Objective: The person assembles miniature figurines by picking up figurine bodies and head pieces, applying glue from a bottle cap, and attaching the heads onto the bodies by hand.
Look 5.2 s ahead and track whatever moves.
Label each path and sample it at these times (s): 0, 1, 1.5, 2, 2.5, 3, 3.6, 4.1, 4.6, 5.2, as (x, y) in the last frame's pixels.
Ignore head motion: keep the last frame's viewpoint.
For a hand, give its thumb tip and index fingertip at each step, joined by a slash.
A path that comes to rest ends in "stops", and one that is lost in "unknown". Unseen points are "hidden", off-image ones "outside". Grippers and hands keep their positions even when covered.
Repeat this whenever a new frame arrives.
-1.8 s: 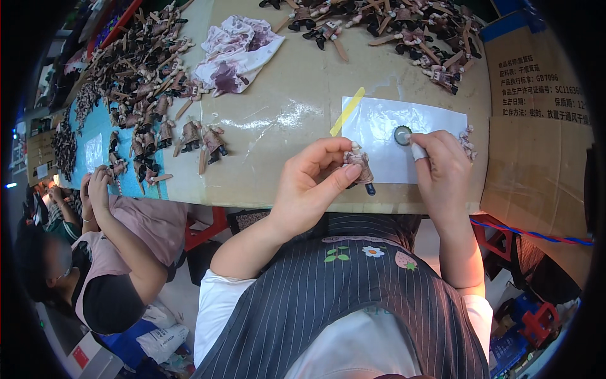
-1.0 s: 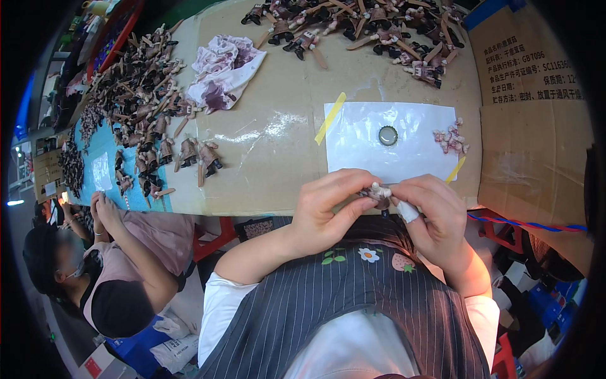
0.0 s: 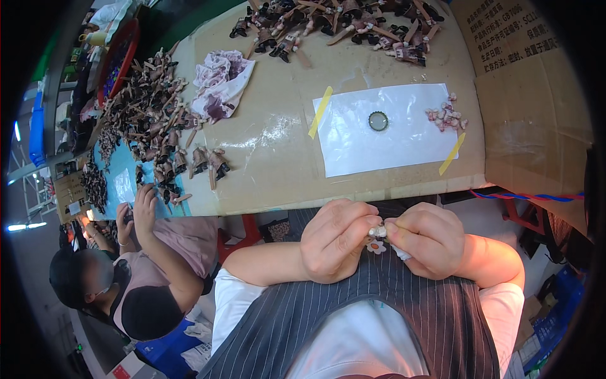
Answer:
brown figurine with black boots: (376, 234) (382, 218) (362, 196) (308, 160) hidden hidden (203, 148) stops
brown figurine with black boots: hidden hidden hidden hidden hidden hidden (331, 64) (302, 52) (309, 166) (326, 170)
tiny pink figurine piece: (383, 230) (386, 215) (368, 193) hidden hidden hidden hidden hidden hidden hidden
tiny pink figurine piece: hidden hidden hidden hidden (433, 116) (433, 147) (417, 140) (396, 126) (389, 119) (387, 122)
left hand: (371, 232)/(374, 215) (372, 218)/(370, 203) (356, 199)/(358, 182) (304, 161)/(299, 135) (220, 118)/(204, 103) (343, 32)/(365, 16) (308, 62)/(304, 58) (310, 58)/(291, 55) (304, 168)/(304, 146) (323, 175)/(327, 156)
right hand: (391, 238)/(390, 227) (397, 227)/(388, 217) (390, 208)/(377, 194) (421, 153)/(419, 134) (440, 133)/(437, 117) (437, 158)/(435, 142) (424, 154)/(421, 141) (410, 139)/(403, 127) (408, 132)/(394, 118) (408, 136)/(394, 121)

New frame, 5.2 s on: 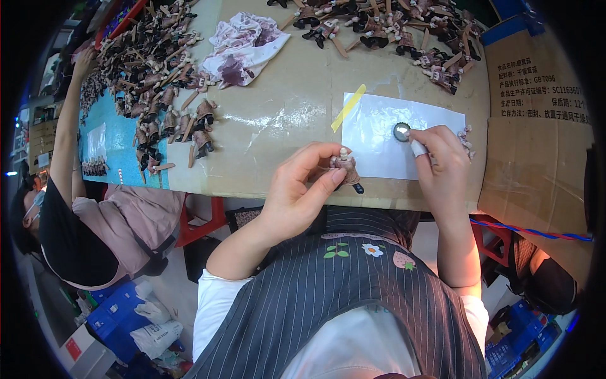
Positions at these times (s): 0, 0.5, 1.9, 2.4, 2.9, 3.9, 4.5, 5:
brown figurine with black boots: (347, 169) (364, 168) (387, 204) (388, 227) (384, 221) (366, 202) (228, 125) (230, 126)
brown figurine with black boots: (374, 35) (374, 35) (374, 35) (374, 35) (374, 35) (374, 35) (374, 35) (369, 48)
tiny pink figurine piece: (408, 135) (403, 136) (394, 202) (395, 224) (391, 218) (372, 201) hidden hidden
left hand: (341, 173)/(348, 153) (359, 170)/(362, 147) (380, 208)/(389, 190) (382, 226)/(389, 211) (376, 220)/(385, 205) (362, 203)/(369, 191) (224, 118)/(211, 98) (381, 42)/(365, 27)
right hand: (424, 154)/(416, 136) (418, 150)/(410, 135) (412, 222)/(403, 197) (406, 236)/(405, 219) (404, 233)/(399, 214) (387, 219)/(383, 199) (454, 153)/(451, 136) (444, 168)/(448, 156)

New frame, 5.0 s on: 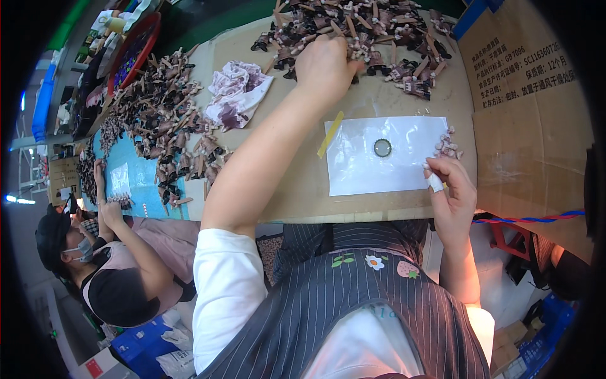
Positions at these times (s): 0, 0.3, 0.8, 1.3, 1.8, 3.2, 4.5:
brown figurine with black boots: (345, 76) (345, 82) (317, 170) (337, 180) (377, 184) (381, 222) (388, 237)
tiny pink figurine piece: (426, 166) (412, 162) (391, 150) (390, 149) (387, 171) (388, 219) hidden
left hand: (357, 65)/(341, 54) (353, 75)/(337, 63) (314, 165)/(315, 150) (340, 187)/(336, 165) (372, 191)/(370, 166) (373, 225)/(380, 207) (378, 239)/(385, 221)
right hand: (431, 174)/(432, 162) (419, 173)/(418, 160) (408, 161)/(398, 148) (408, 161)/(397, 150) (397, 183)/(394, 169) (401, 231)/(394, 213) (395, 227)/(375, 215)

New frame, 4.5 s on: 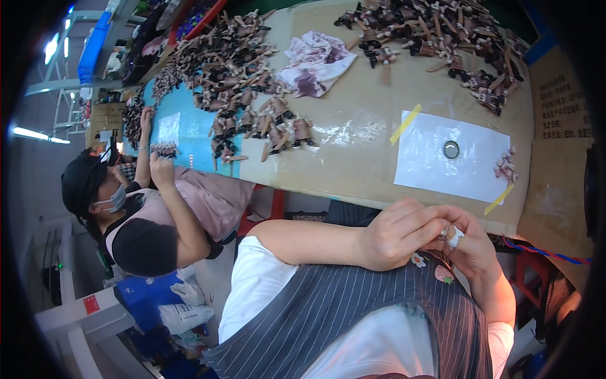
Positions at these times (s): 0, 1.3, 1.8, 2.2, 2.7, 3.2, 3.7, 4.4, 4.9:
brown figurine with black boots: (439, 237) (406, 185) hidden hidden hidden hidden hidden hidden hidden
small white glue bottle: hidden hidden hidden hidden hidden hidden hidden (484, 171) (476, 163)
left hand: (427, 237)/(441, 220) (395, 178)/(413, 162) (326, 126)/(324, 110) (305, 119)/(294, 99) (298, 122)/(295, 110) (298, 127)/(297, 118) (298, 119)/(296, 112) (293, 113)/(292, 105) unknown
right hand: (446, 229)/(428, 213) (444, 206)/(418, 212) outside unknown

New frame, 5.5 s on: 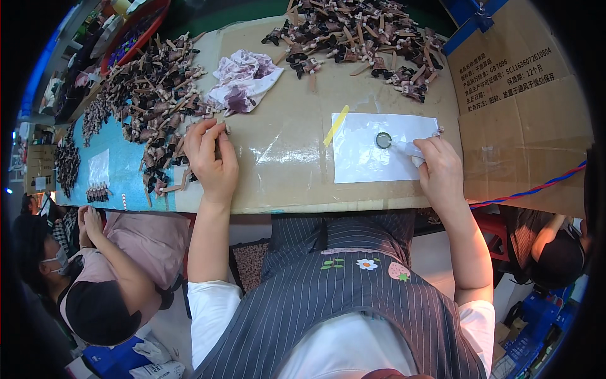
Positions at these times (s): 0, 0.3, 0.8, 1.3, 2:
small white glue bottle: (412, 151) (423, 141) hidden hidden hidden
left hand: (221, 133)/(221, 126) (222, 128)/(221, 121) (235, 138)/(233, 132) (243, 143)/(242, 134) (179, 328)/(299, 145)

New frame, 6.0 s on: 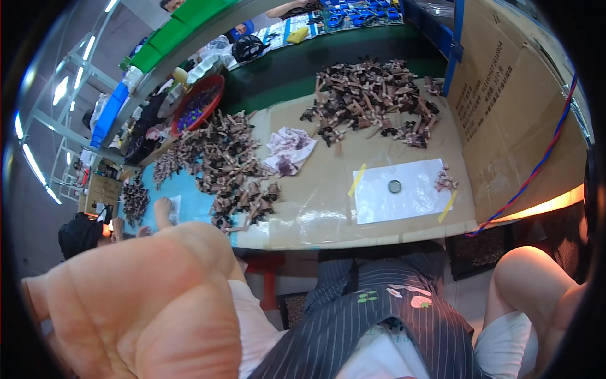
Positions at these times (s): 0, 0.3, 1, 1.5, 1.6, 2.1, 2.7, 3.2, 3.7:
brown figurine with black boots: hidden hidden (402, 142) (375, 131) (355, 133) (312, 230) (349, 229) (363, 232) (355, 226)
tiny pink figurine piece: hidden hidden hidden hidden hidden (441, 213) (438, 211) (402, 195) (397, 191)

